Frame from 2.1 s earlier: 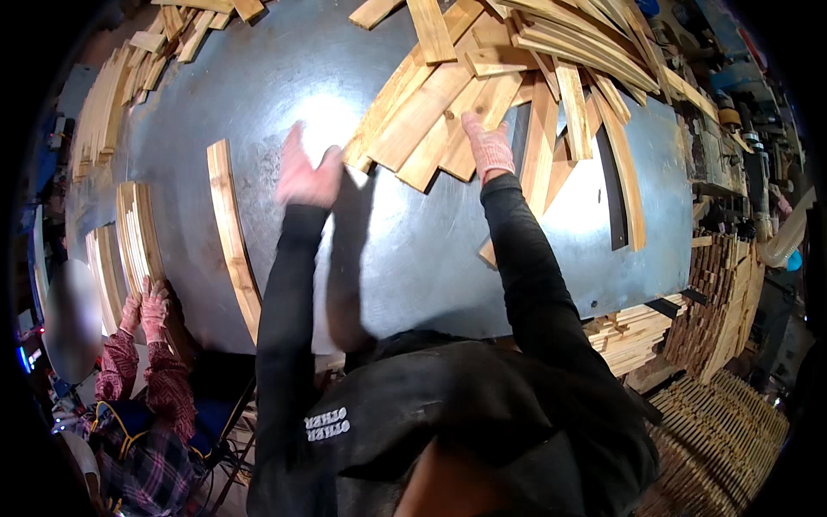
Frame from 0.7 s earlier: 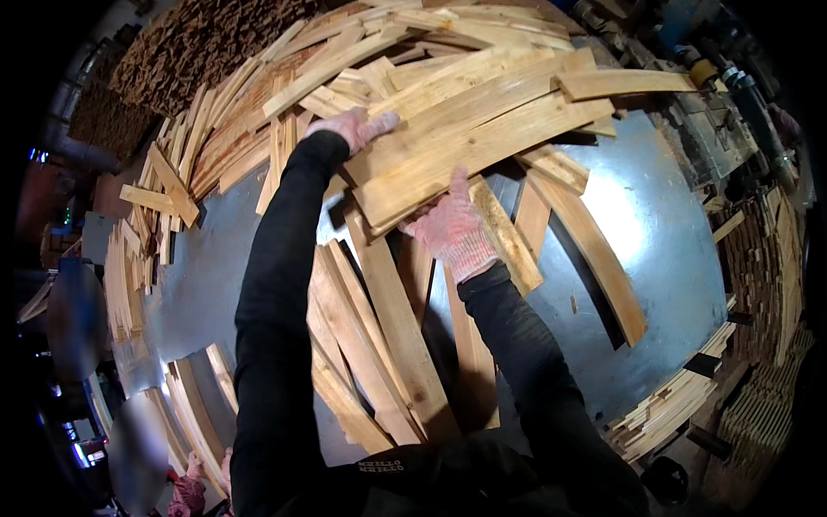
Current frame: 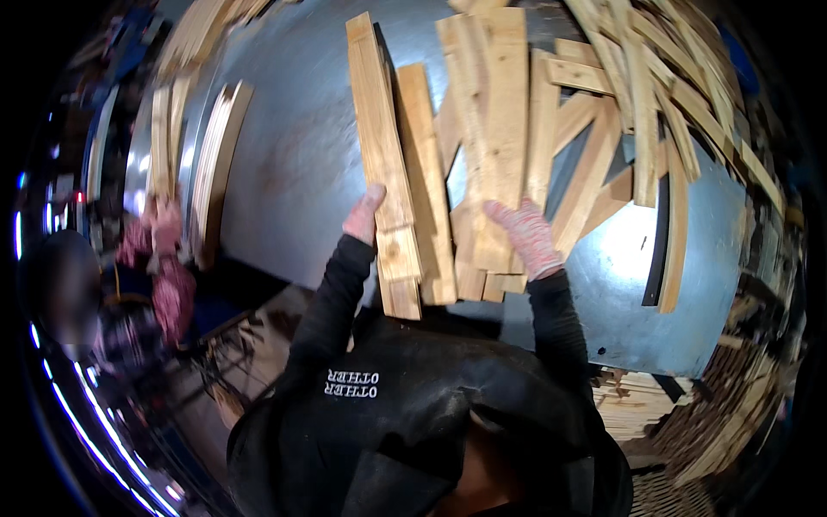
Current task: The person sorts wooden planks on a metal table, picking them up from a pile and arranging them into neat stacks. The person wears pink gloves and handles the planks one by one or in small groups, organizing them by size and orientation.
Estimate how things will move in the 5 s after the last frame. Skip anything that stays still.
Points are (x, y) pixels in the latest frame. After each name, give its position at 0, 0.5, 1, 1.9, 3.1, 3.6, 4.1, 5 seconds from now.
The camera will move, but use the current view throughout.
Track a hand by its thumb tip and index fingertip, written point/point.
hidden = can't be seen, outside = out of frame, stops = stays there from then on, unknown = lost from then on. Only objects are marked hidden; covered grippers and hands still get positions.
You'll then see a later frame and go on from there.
bundle of wooden planks: (498, 136) (405, 162) (299, 212) (279, 209) (263, 202) (223, 188) (191, 190) (191, 190)
small bunch of wooden planks: (384, 155) (348, 173) hidden hidden hidden hidden hidden hidden
stack of wooden planks: hidden hidden hidden hidden hidden hidden (371, 172) (363, 190)
left hand: (375, 189)/(385, 188) (376, 202)/(330, 182) (340, 250)/(348, 231) (290, 232)/(303, 231) (287, 242)/(253, 222) (289, 258)/(266, 245) (384, 199)/(385, 194) (339, 217)/(368, 213)
right hand: (486, 204)/(502, 202) (416, 200)/(454, 180) (337, 254)/(354, 200) (312, 242)/(334, 195) (301, 230)/(313, 191) (332, 174)/(345, 147) (465, 190)/(527, 171) (365, 222)/(409, 185)

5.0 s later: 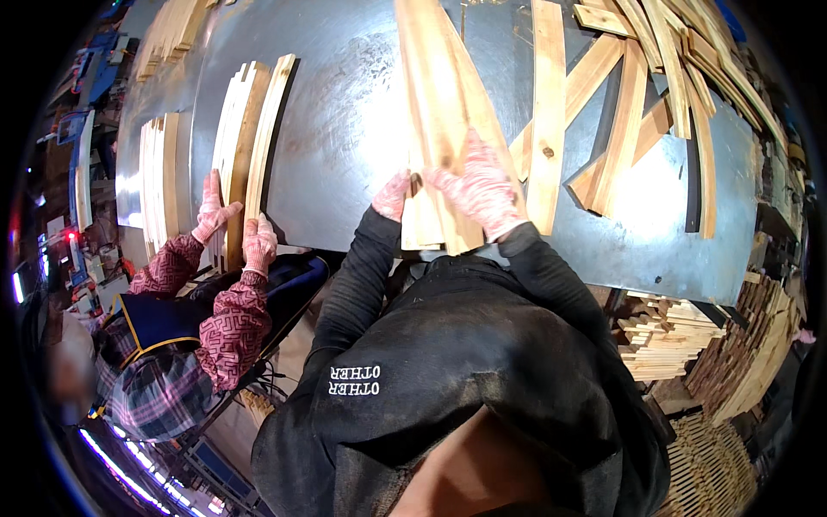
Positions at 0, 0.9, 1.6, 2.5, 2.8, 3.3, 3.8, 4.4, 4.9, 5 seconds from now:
stack of wooden planks: (442, 129) (409, 126) (401, 117) (234, 135) (234, 135) (234, 135) (234, 135) (234, 135) hidden hidden
wooden plank: (574, 93) (574, 93) (569, 103) (502, 114) (496, 113) (458, 126) (419, 117) (338, 98) (343, 120) (343, 120)
reddish wooden plank: (623, 129) (623, 129) (623, 129) (626, 119) (643, 148) (514, 139) (448, 113) hidden hidden hidden
golden wooden plank: hidden hidden hidden hidden hidden hidden (608, 75) (521, 63) (503, 74) (485, 83)
pale wooden plank: hidden hidden hidden hidden hidden (658, 155) (658, 155) (658, 155) (658, 155) (644, 109)
left hand: (400, 169)/(427, 163) (426, 182)/(377, 150) (405, 195)/(358, 152) (482, 181)/(480, 167) (473, 188)/(473, 172) (464, 185)/(457, 173) (453, 178)/(422, 161) (352, 197)/(322, 191) (502, 162)/(504, 155) (489, 157)/(487, 155)
right hand: (431, 172)/(474, 129) (530, 145)/(577, 127) (519, 125)/(567, 116) (592, 162)/(641, 169) (641, 241)/(663, 227) (557, 192)/(514, 166) (456, 165)/(459, 157) (485, 96)/(548, 74) (583, 124)/(624, 106) (630, 160)/(660, 139)

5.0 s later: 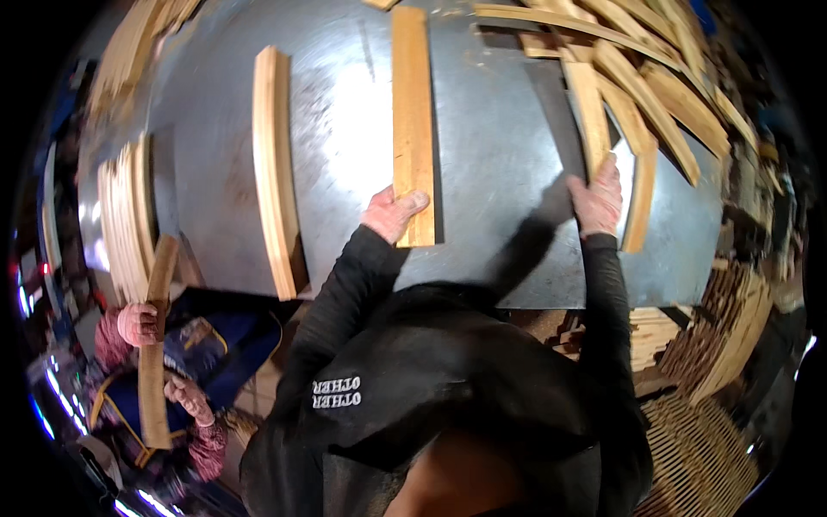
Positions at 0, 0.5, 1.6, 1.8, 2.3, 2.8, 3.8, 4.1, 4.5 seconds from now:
wooden plank: (275, 174) (254, 144) (244, 200) (244, 200) (244, 200) hidden hidden hidden hidden
yellowish wooden plank: hidden hidden (390, 114) (392, 164) (405, 138) (318, 144) (186, 154) stops
knotty wooden plank: hidden hidden (416, 152) (379, 176) (435, 145) (441, 167) (700, 242) (686, 146) (567, 35)
left hand: (423, 197)/(423, 192) (291, 235)/(239, 217) (415, 198)/(400, 186) (394, 221)/(376, 197) (411, 206)/(399, 199) (324, 229)/(308, 228) (417, 255)/(413, 235) (393, 258)/(394, 248) (404, 195)/(400, 190)
right hand: (576, 181)/(609, 156) (571, 53)/(566, 0) (414, 102)/(421, 109) (392, 151)/(402, 136) (441, 106)/(438, 112) (455, 121)/(436, 131) (606, 105)/(636, 77) (590, 132)/(616, 89) (517, 48)/(537, 24)

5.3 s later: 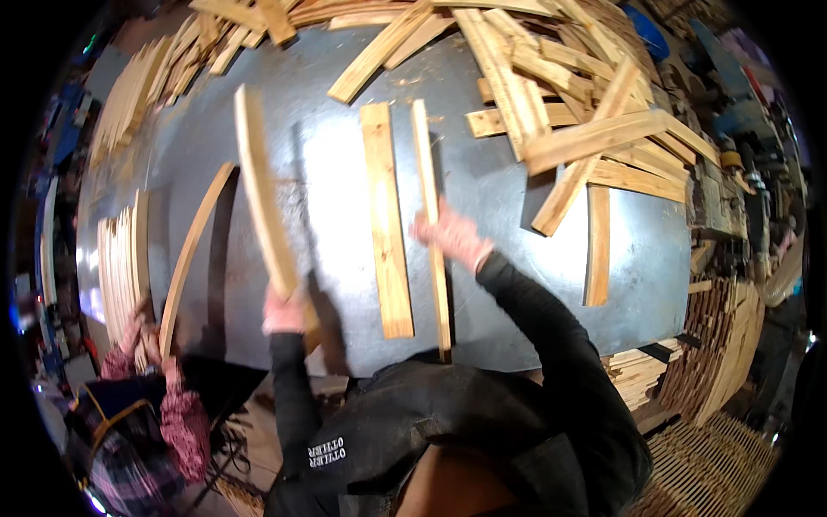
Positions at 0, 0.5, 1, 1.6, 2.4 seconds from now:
knotty wooden plank: (262, 200) (372, 217) (372, 217) (372, 217) hidden
wooden plank: (386, 220) (387, 202) (450, 151) (411, 220) (344, 243)
pair of wooden planks: (430, 220) (566, 194) (480, 171) (437, 202) hidden
left hand: (298, 286)/(287, 273) (410, 299)/(365, 260) (448, 268)/(428, 233) (418, 275)/(402, 255) (350, 272)/(317, 262)
right hand: (418, 231)/(431, 190) (570, 165)/(620, 168) (474, 157)/(491, 149) (445, 276)/(469, 238) (597, 136)/(607, 130)

